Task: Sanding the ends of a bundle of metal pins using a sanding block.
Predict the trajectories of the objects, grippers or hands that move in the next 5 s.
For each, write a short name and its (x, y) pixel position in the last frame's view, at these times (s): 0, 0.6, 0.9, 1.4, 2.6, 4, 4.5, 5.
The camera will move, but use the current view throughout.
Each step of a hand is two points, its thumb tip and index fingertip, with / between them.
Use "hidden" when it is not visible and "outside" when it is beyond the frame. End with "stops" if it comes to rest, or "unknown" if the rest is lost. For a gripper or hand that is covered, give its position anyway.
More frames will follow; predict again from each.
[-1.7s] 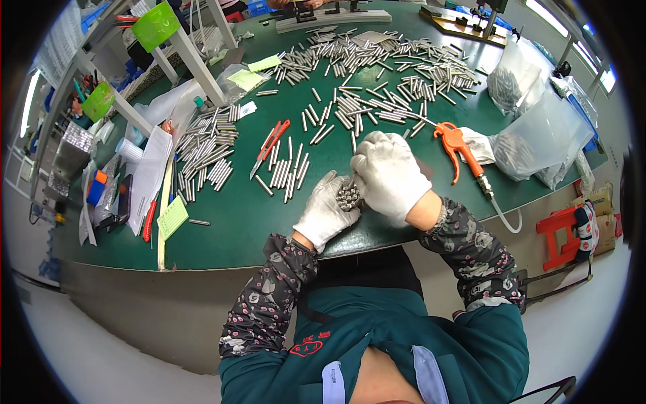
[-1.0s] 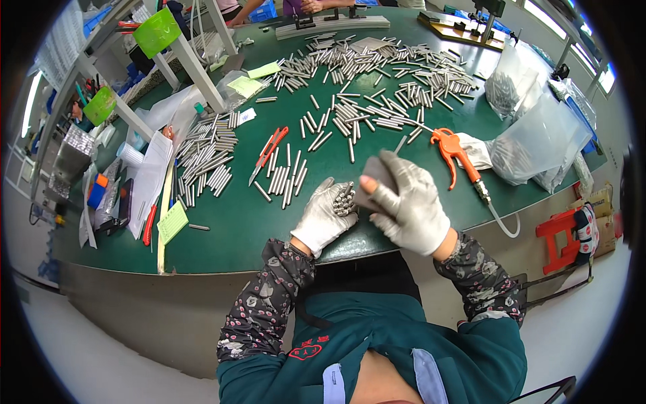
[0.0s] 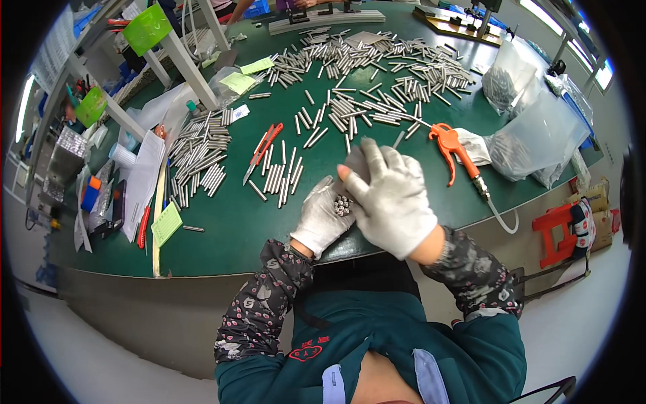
gray-brown sanding block: (362, 171) (409, 171) (421, 162) (367, 179) (393, 155) (413, 174) stops
right hand: (357, 194)/(343, 162) (395, 190)/(393, 162) (377, 195)/(374, 168) (368, 211)/(354, 177) (385, 176)/(384, 148) (345, 189)/(344, 183) (352, 181)/(351, 179) (341, 194)/(344, 186)

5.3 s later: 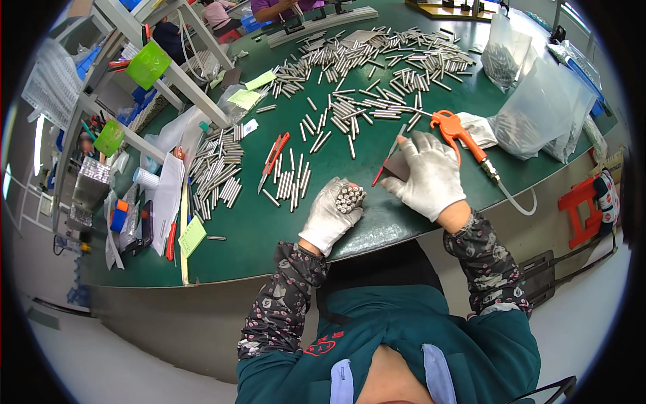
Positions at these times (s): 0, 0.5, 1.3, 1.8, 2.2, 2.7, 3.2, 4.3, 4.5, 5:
gray-brown sanding block: (404, 164) (372, 168) (387, 154) (419, 166) stops
left hand: (356, 212)/(353, 190) (364, 212)/(355, 187) (364, 212)/(358, 189) (373, 212)/(362, 180) (376, 216)/(362, 185) (370, 226)/(360, 189) (371, 227)/(365, 190) (368, 213)/(371, 193) (370, 215)/(372, 196) (369, 218)/(367, 197)
right hand: (392, 182)/(403, 142) (379, 193)/(373, 161) (383, 182)/(377, 152) (410, 189)/(412, 156) (365, 214)/(361, 191) (357, 219)/(356, 196) (359, 218)/(358, 196) (359, 213)/(357, 188) (359, 215)/(358, 188) (396, 192)/(405, 157)

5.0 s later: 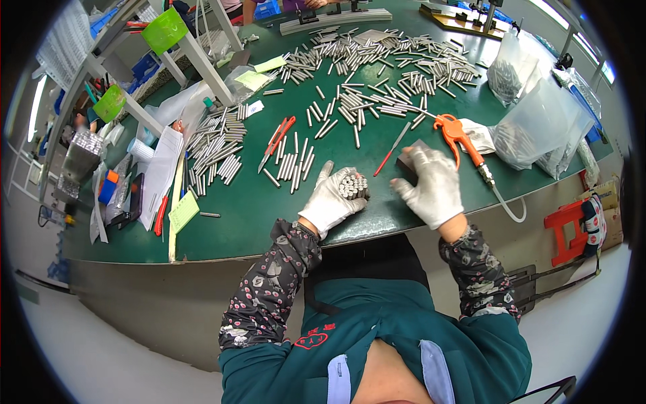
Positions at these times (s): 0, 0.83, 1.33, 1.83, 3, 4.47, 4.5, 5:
gray-brown sanding block: (417, 163) (407, 154) (402, 155) (392, 156) (378, 153) (425, 160) stops
left hand: (366, 208)/(365, 188) (367, 204)/(369, 191) (365, 205)/(369, 189) (367, 208)/(366, 182) (367, 199)/(352, 166) (362, 212)/(357, 172) (360, 215)/(355, 175) (354, 213)/(348, 177)
right hand: (396, 185)/(408, 152) (401, 175)/(406, 141) (400, 178)/(401, 145) (394, 181)/(390, 148) (377, 184)/(369, 155) (354, 206)/(353, 184) (353, 207)/(351, 184) (347, 204)/(345, 183)

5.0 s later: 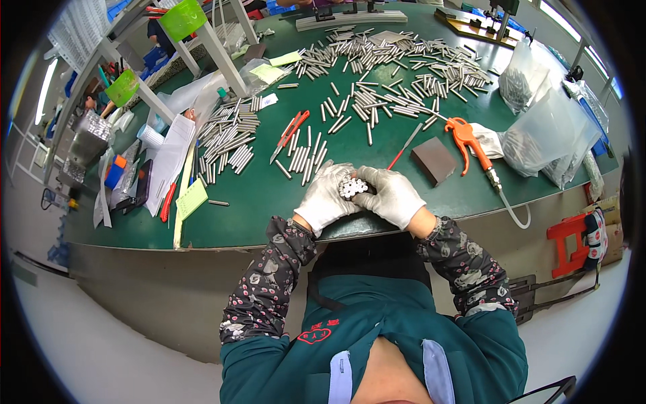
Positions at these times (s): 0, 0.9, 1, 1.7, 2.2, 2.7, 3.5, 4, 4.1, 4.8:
bundle of metal pins: (352, 188) (354, 186) (354, 188) (356, 188) (351, 187) (357, 189) (358, 176) (362, 172) (362, 173) (360, 179)
gray-brown sanding block: (435, 161) (435, 161) (435, 161) (435, 161) (435, 161) (435, 161) (425, 156) (409, 152) (378, 175) (431, 151)
left hand: (362, 210)/(358, 173) (364, 208)/(356, 173) (364, 209)/(356, 174) (366, 209)/(358, 174) (364, 198)/(359, 171) (373, 210)/(361, 175) (376, 197)/(370, 181) (378, 191)/(371, 177) (378, 193)/(372, 178) (376, 198)/(369, 183)
right hand: (357, 199)/(355, 179) (358, 197)/(356, 176) (358, 198)/(356, 178) (359, 201)/(358, 177) (336, 204)/(356, 171) (352, 174)/(359, 171) (401, 164)/(416, 140) (407, 179)/(407, 145) (393, 190)/(384, 154) (425, 168)/(427, 144)

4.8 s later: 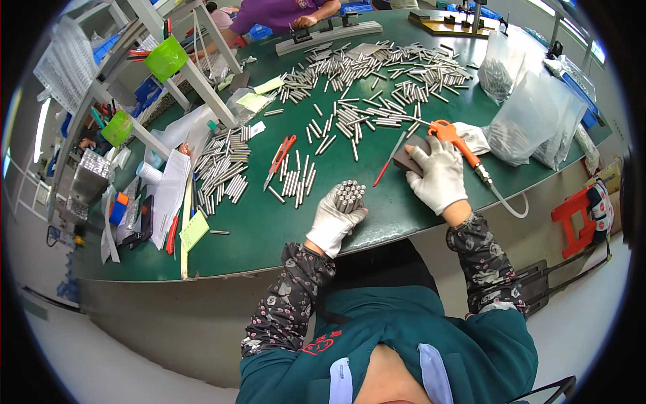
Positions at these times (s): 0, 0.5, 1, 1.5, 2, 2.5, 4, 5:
gray-brown sanding block: (415, 158) (427, 168) stops
left hand: (367, 211)/(359, 198) (368, 214)/(359, 184) (365, 212)/(356, 183) (365, 211)/(355, 183) (365, 210)/(357, 186) (364, 210)/(359, 192) stops
right hand: (411, 175)/(410, 151) (351, 212)/(353, 183) (347, 207)/(350, 181) (346, 204)/(348, 179) (343, 200)/(352, 180) (355, 187)/(352, 176) (365, 186)/(364, 179) (381, 174)/(384, 155)

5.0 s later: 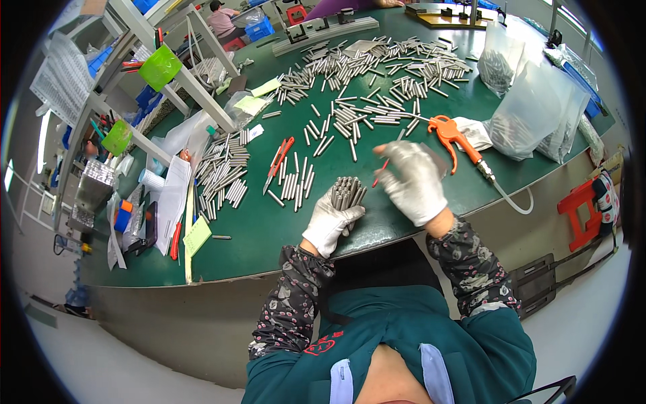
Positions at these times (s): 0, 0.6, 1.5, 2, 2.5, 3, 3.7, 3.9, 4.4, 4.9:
gray-brown sanding block: (432, 162) (358, 180) (413, 162) stops
left hand: (365, 212)/(359, 194) (362, 204)/(351, 185) (359, 205)/(353, 202) (361, 209)/(352, 194) (360, 210)/(351, 193) (362, 214)/(349, 185) stops
right hand: (381, 175)/(383, 156) (363, 205)/(362, 163) (405, 176)/(412, 149) (355, 183)/(350, 175) (357, 199)/(351, 173) (350, 213)/(346, 192) (351, 214)/(347, 192) (352, 215)/(348, 192) (354, 212)/(349, 190) (355, 206)/(350, 188)

